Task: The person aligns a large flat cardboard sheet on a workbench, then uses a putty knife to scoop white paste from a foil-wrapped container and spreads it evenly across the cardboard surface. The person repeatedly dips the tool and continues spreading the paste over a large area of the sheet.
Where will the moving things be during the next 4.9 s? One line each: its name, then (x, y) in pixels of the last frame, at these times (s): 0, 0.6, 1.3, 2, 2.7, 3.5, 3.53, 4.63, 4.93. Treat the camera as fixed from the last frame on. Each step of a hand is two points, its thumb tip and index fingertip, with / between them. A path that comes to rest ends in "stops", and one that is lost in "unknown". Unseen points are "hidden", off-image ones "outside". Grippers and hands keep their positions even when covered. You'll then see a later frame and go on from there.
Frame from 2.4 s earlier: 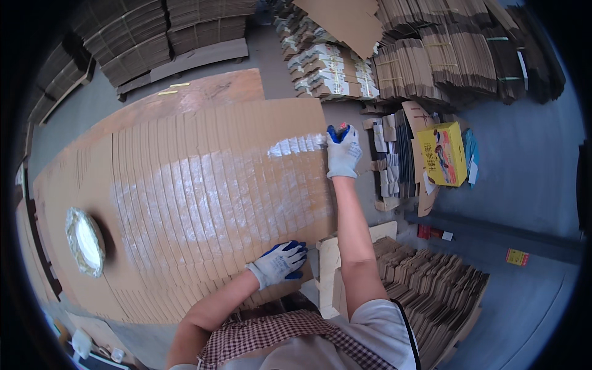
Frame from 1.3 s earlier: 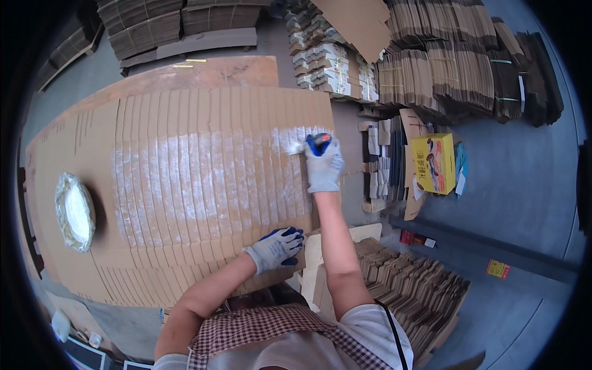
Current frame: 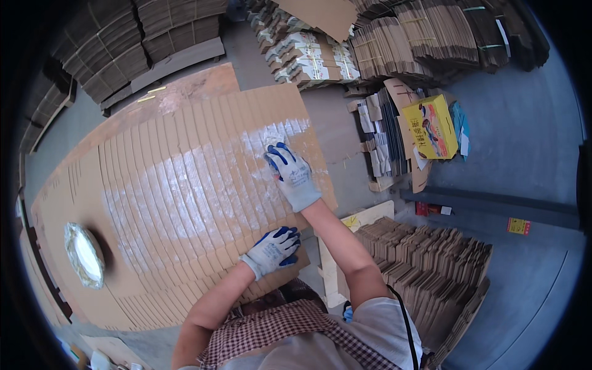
paste-covered brush: (273, 148) (312, 131) (325, 152) (300, 153) (343, 177) (348, 182) (347, 184) (328, 163) (322, 162)
left hand: (296, 260)/(298, 243) (297, 260)/(298, 243) (296, 260)/(297, 243) (294, 259)/(295, 242) (296, 259)/(298, 241) (347, 216)/(353, 207) (346, 215)/(353, 206) (346, 210)/(355, 205) (344, 215)/(351, 207)
right hand: (284, 165)/(279, 148) (311, 139)/(309, 126) (323, 164)/(321, 148) (301, 167)/(298, 151) (340, 185)/(349, 174) (340, 189)/(351, 179) (339, 190)/(350, 179) (331, 172)/(338, 158) (324, 170)/(332, 156)

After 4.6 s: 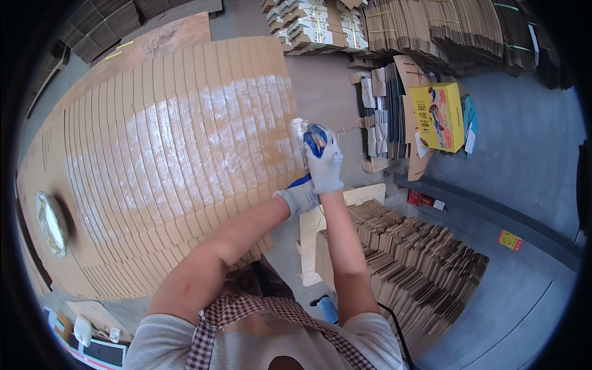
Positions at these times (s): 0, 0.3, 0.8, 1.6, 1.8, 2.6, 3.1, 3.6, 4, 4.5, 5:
paste-covered brush: (308, 132) (299, 130) (283, 158) (294, 137) (295, 151) (245, 162) (258, 159) (334, 169) (344, 164) (349, 171) (326, 151)
left hand: (325, 190)/(337, 185) (322, 194)/(332, 187) (325, 194)/(334, 189) (326, 194)/(333, 192) (324, 195)/(330, 193) (295, 204)/(299, 203) (316, 198)/(316, 198) (324, 195)/(323, 195) (317, 198)/(316, 198) (323, 203)/(323, 195) (302, 253)/(299, 242)
right hand: (310, 144)/(321, 128) (301, 140)/(312, 124) (284, 170)/(292, 149) (284, 149)/(296, 129) (290, 163)/(300, 145) (237, 177)/(245, 154) (258, 169)/(268, 148) (332, 178)/(345, 167) (338, 173)/(350, 162) (344, 180)/(357, 171) (337, 162)/(341, 150)

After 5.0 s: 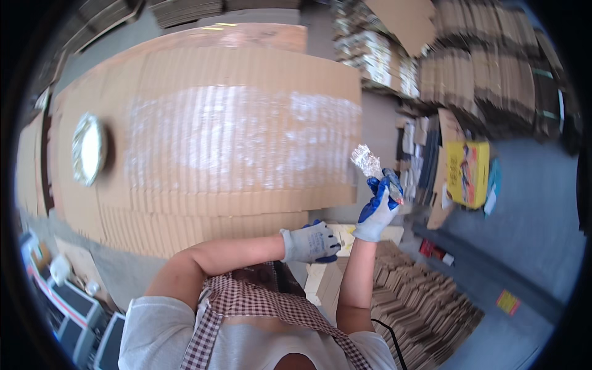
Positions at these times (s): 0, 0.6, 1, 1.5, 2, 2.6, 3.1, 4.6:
paste-covered brush: (376, 171) (144, 135) (113, 120) (91, 166) (101, 269) (94, 244) (87, 223) hidden
foil-wrapped bowl of white paste: (89, 149) (89, 149) (93, 152) (76, 206) (104, 284) (98, 251) (94, 229) (119, 222)
left hand: (330, 258)/(329, 248) (78, 209)/(81, 197) (81, 147)/(93, 142) (76, 212)/(75, 202) (111, 294)/(108, 289) (100, 265)/(101, 262) (97, 243)/(98, 241) (116, 286)/(119, 284)
right hand: (384, 182)/(388, 173) (158, 124)/(157, 114) (122, 108)/(125, 102) (93, 155)/(92, 148) (94, 257)/(95, 254) (91, 237)/(92, 237) (84, 216)/(86, 216) (120, 219)/(125, 219)

